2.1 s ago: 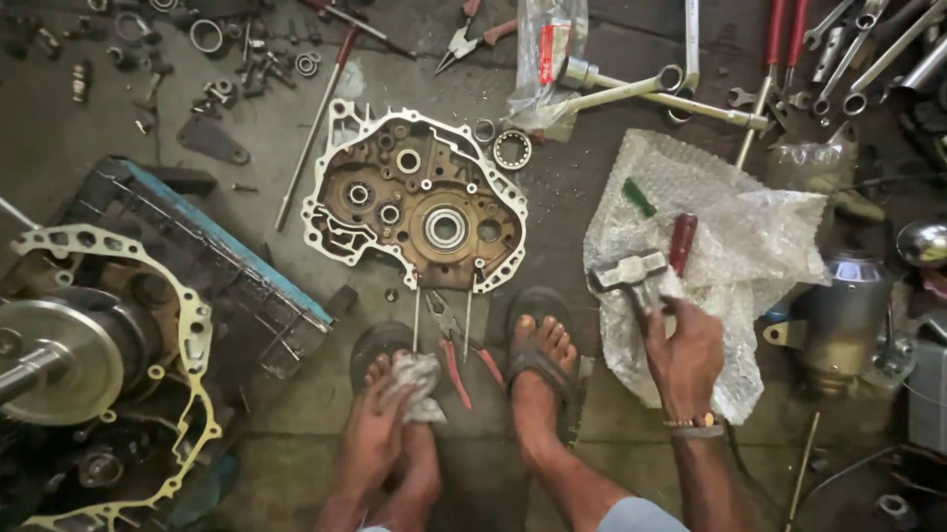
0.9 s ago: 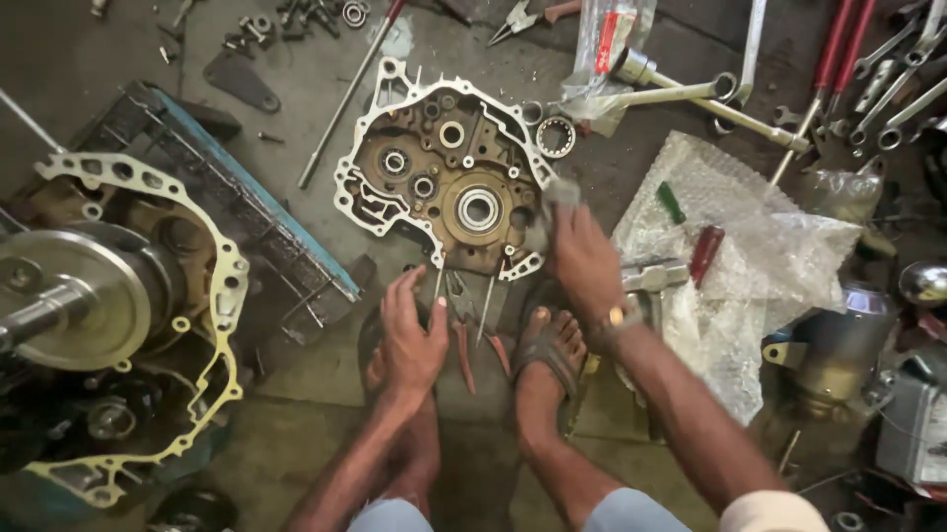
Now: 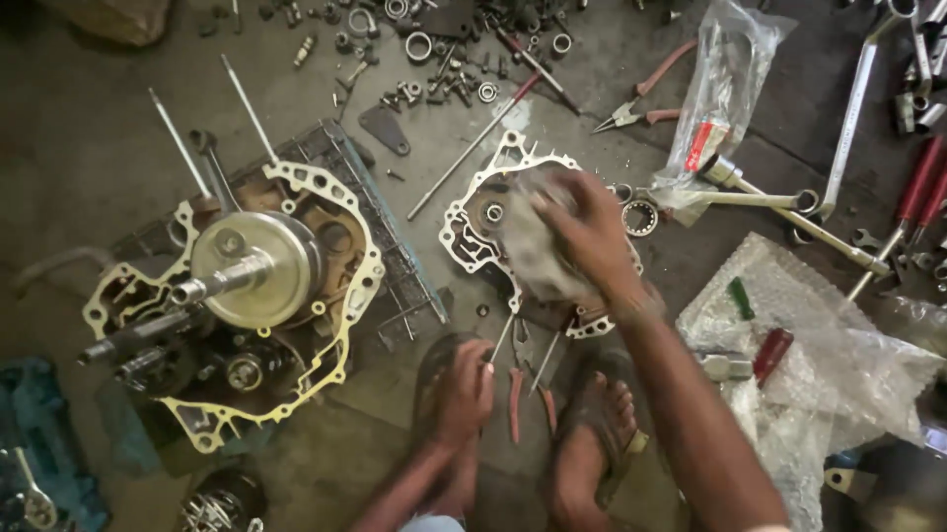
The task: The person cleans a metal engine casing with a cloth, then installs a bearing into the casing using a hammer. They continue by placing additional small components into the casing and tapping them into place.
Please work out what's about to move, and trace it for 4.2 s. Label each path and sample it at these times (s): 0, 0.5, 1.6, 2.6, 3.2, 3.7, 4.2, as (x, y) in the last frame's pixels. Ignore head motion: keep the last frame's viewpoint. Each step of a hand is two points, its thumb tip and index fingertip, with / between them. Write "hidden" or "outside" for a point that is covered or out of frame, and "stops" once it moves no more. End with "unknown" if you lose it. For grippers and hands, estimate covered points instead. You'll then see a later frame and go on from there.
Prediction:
grey cleaning cloth: (539, 236) (488, 132) (495, 148) (482, 167) (507, 151) (489, 139) (479, 137)
left hand: (487, 366)/(486, 345) (475, 360)/(474, 345) (471, 365)/(471, 351) (468, 360)/(469, 345) (469, 364)/(471, 350) (471, 362)/(471, 343) (466, 374)/(467, 357)
right hand: (538, 204)/(550, 180) (466, 159)/(473, 144) (493, 147)/(490, 118) (479, 167)/(491, 152) (510, 141)/(513, 130) (483, 156)/(484, 150) (482, 234)/(483, 220)

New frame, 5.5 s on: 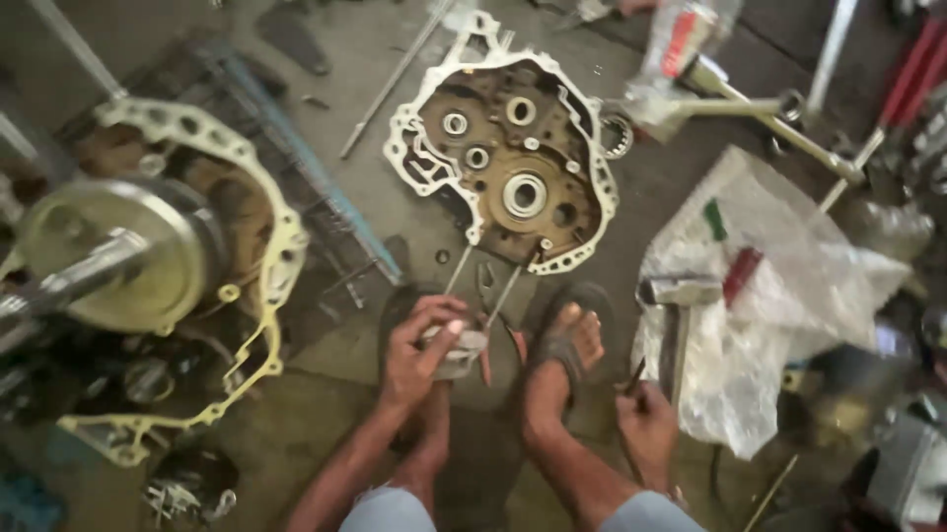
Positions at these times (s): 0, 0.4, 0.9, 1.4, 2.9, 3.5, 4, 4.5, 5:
grey cleaning cloth: (456, 349) (449, 325) (475, 402) stops
flat metal scraper blade: (636, 377) (575, 336) (460, 260) (462, 259) (457, 252) (498, 223) (488, 229) (480, 232) (449, 290)
left hand: (455, 329)/(460, 326) (444, 322)/(445, 300) (445, 294)/(434, 263) stops
right hand: (613, 396)/(627, 391) (553, 337)/(541, 306) (466, 286)/(457, 246) (466, 287)/(467, 243) (464, 287)/(467, 245) (479, 256)/(505, 223) (481, 229)/(495, 235) (464, 232)/(482, 234) (448, 326)/(464, 297)

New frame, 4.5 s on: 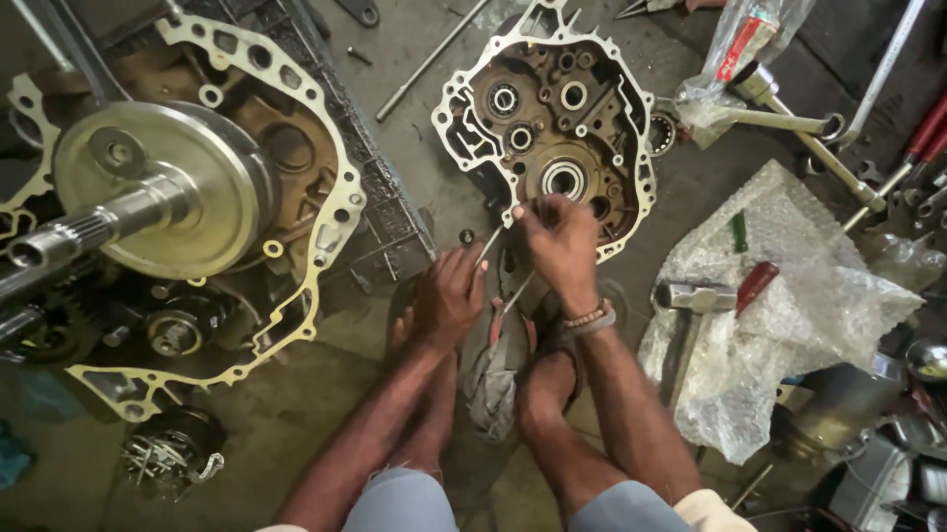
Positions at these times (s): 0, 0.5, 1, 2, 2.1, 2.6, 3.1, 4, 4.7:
flat metal scraper blade: (533, 216) (494, 270) (495, 163) hidden hidden hidden hidden hidden hidden
right hand: (517, 213)/(533, 217) (491, 305)/(507, 279) (517, 197)/(496, 154) (540, 117)/(522, 121) (510, 162)/(508, 141) (486, 168)/(500, 141) (488, 155)/(494, 151) (529, 161)/(531, 97) (471, 175)/(478, 161)

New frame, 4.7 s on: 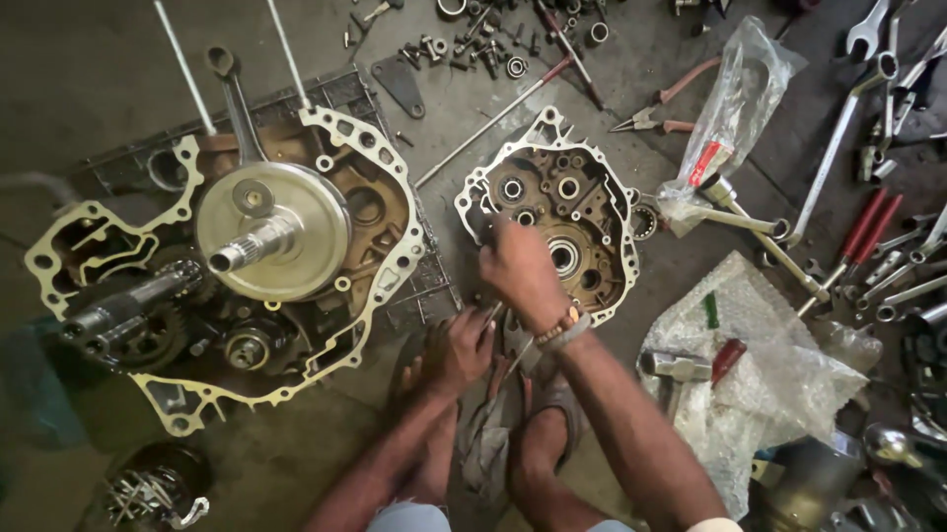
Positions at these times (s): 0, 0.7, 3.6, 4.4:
small engine casing half with bearings: (549, 226) (552, 222) (561, 258) (536, 236)
left hand: (490, 327)/(489, 314) (495, 320)/(495, 307) (450, 295)/(440, 305) (502, 327)/(496, 332)
right hand: (487, 249)/(492, 238) (485, 251)/(484, 246) (643, 339)/(637, 325) (575, 319)/(578, 282)

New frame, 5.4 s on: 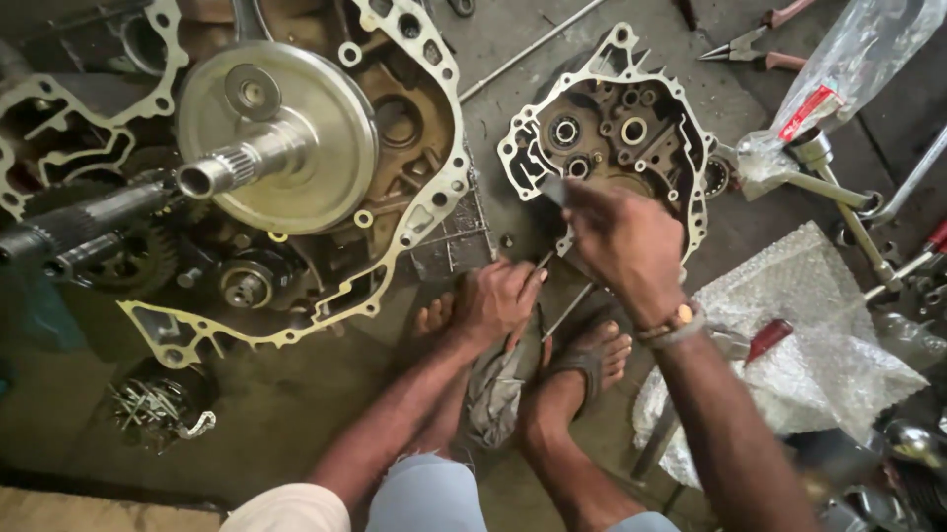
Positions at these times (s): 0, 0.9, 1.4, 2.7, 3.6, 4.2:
flat metal scraper blade: (556, 192) (545, 198) (539, 201) (546, 190) (565, 193) (539, 108)
right hand: (567, 218)/(566, 189) (570, 209)/(566, 181) (559, 214)/(543, 185) (541, 202)/(537, 141) (547, 166)/(587, 124) (552, 158)/(546, 117)

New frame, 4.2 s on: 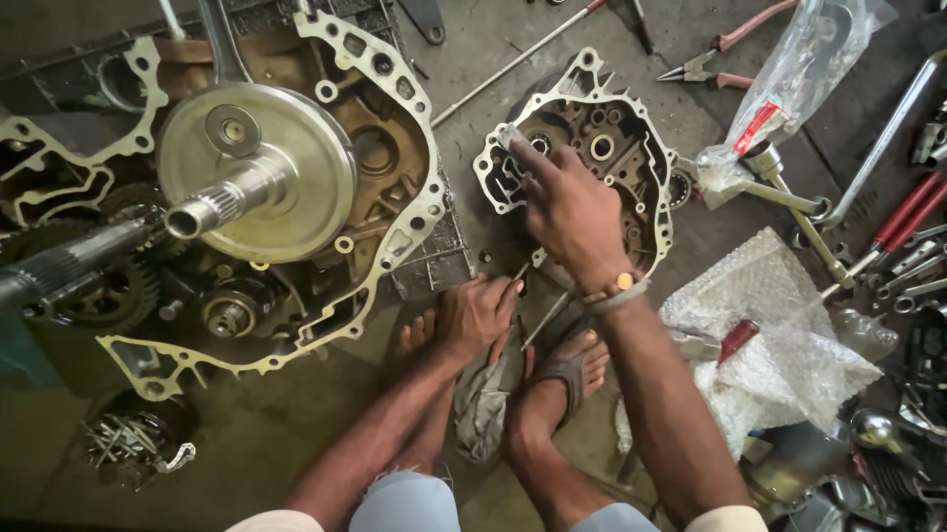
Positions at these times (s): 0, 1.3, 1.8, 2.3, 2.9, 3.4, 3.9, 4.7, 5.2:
small engine casing half with bearings: (577, 188) (580, 197) (579, 193) (577, 211) (582, 173) (587, 193) (582, 184) stops
flat metal scraper blade: (511, 140) (510, 147) (514, 147) (512, 163) (519, 119) (523, 141) (531, 113) (550, 107) (543, 110)
left hand: (515, 288)/(512, 290) (512, 297)/(505, 297) (517, 300)/(511, 303) (515, 300)/(510, 292) (519, 324)/(514, 316) (516, 286)/(513, 275) (519, 274)/(519, 264) (511, 294)/(515, 285) (516, 283)/(511, 283)
right hand: (525, 187)/(517, 148) (510, 189)/(509, 142) (505, 184)/(520, 139) (500, 190)/(513, 140) (505, 161)/(523, 136) (497, 174)/(521, 118) (516, 146)/(533, 98) (528, 147)/(549, 102) (531, 145)/(544, 109)

